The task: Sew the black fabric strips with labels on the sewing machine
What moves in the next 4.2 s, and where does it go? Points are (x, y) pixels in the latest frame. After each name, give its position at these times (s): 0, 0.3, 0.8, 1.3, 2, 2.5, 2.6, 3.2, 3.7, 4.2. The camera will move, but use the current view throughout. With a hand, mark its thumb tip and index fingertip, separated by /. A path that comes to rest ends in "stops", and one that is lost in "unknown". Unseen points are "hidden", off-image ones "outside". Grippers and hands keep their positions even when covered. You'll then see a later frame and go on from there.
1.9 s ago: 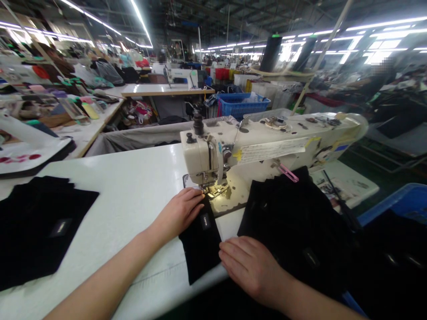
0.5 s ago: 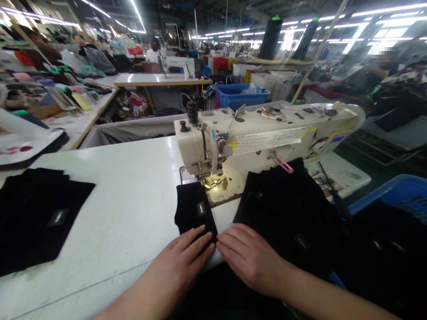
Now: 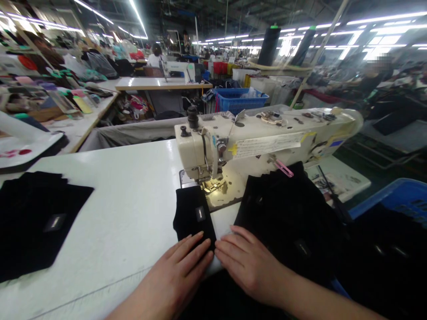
black fabric strip with label: (195, 226) (195, 224) (192, 212) (190, 199) (186, 186) (181, 177) (181, 175) (180, 175) stops
left hand: (196, 271)/(215, 255) (199, 270)/(215, 255) (201, 254)/(213, 240) (199, 234)/(210, 222) (197, 214)/(204, 205) (194, 200)/(202, 194) (194, 199)/(202, 194) (195, 198)/(203, 192) (195, 197)/(203, 192) (194, 199)/(194, 183)
right hand: (226, 263)/(214, 255) (225, 262)/(213, 254) (219, 245)/(211, 240) (213, 228)/(207, 223) (210, 210)/(205, 205) (207, 214)/(204, 209) (202, 226)/(200, 222) (199, 246)/(196, 238) (200, 244)/(195, 238) (203, 244)/(193, 238)

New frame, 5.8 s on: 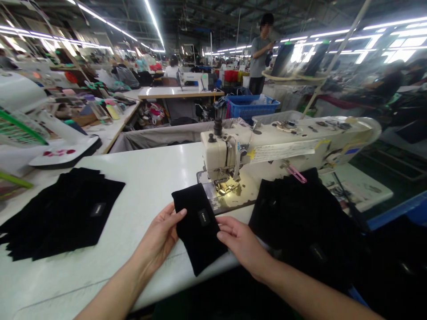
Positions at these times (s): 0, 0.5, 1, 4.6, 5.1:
black fabric strip with label: (199, 228) (198, 226) (196, 229) hidden (80, 218)
black fabric strip with label: (316, 241) (316, 241) (316, 241) hidden (228, 237)
right hand: (213, 233)/(209, 222) (220, 243)/(209, 227) (211, 237)/(213, 239) (277, 260)/(265, 241) (255, 253)/(248, 246)

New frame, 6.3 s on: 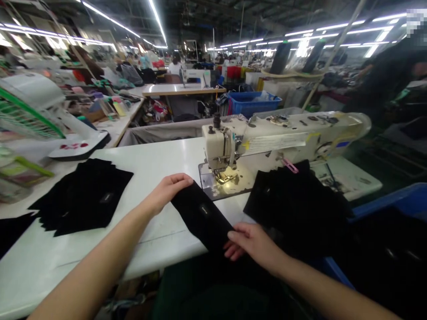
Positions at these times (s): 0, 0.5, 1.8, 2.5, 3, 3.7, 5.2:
black fabric strip with label: (202, 218) (205, 217) (211, 211) (212, 209) (211, 209) (212, 207) (207, 185)
left hand: (195, 181)/(192, 186) (210, 179)/(204, 187) (215, 190)/(220, 183) (215, 188)/(220, 182) (215, 188)/(219, 182) (214, 193)/(219, 186) (215, 210)/(223, 203)
right hand: (224, 231)/(227, 241) (223, 234)/(223, 252) (237, 229)/(227, 226) (235, 226)/(226, 223) (234, 227)/(225, 223) (233, 227)/(225, 222) (225, 204)/(222, 203)

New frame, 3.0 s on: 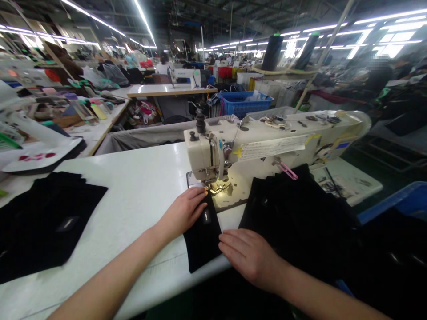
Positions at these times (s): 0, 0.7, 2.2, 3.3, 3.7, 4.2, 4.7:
black fabric strip with label: (202, 230) (203, 228) (196, 200) (188, 178) (188, 177) stops
left hand: (206, 203)/(211, 194) (205, 209)/(211, 200) (206, 231)/(215, 221) (201, 200)/(208, 195) (201, 198)/(208, 193) (201, 197)/(208, 190) (201, 196)/(207, 188)
right hand: (229, 254)/(219, 248) (228, 254)/(219, 247) (218, 222)/(215, 221) (215, 205)/(212, 201) (212, 224)/(210, 220) stops

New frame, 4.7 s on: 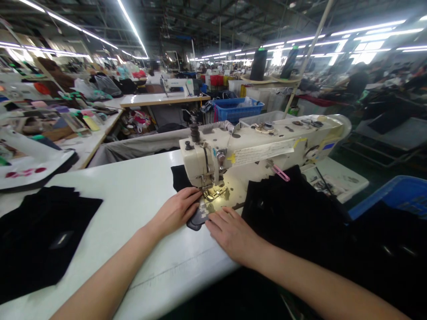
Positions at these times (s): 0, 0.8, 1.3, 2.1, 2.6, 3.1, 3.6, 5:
black fabric strip with label: (183, 183) (180, 209) (167, 220) hidden hidden (58, 242) stops
black fabric strip with label: hidden (299, 228) (299, 228) (299, 228) (301, 217) (321, 234) (232, 285) (203, 242)
left hand: (198, 203)/(205, 194) (171, 199)/(160, 204) (163, 211)/(161, 202) unknown
right hand: (212, 231)/(207, 226) (216, 254)/(207, 242) (217, 254)/(207, 243) (213, 255)/(209, 243) (280, 220)/(287, 211) (335, 218)/(326, 222) (243, 226)/(243, 227) (230, 264)/(220, 261)

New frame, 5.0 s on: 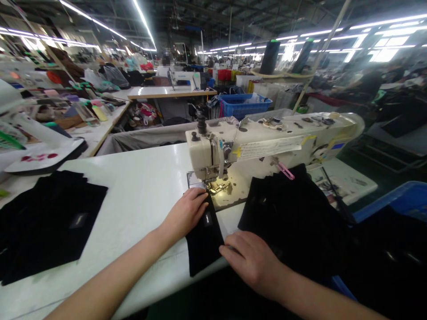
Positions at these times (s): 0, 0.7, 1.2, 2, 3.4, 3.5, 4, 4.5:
black fabric strip with label: (204, 233) (203, 229) (204, 229) (203, 229) (202, 223) (202, 221) (200, 210) (198, 197)
left hand: (207, 202)/(212, 197) (207, 200)/(212, 194) (207, 200)/(211, 194) (206, 200)/(211, 194) (210, 260)/(223, 249) (210, 259)/(223, 248) (210, 245)/(220, 234) (208, 227)/(215, 218)
right hand: (229, 255)/(220, 252) (230, 253)/(218, 246) (230, 253)/(219, 246) (230, 253)/(219, 246) (229, 256)/(218, 247) (228, 254)/(218, 246) (222, 238)/(216, 234) (218, 222)/(213, 219)

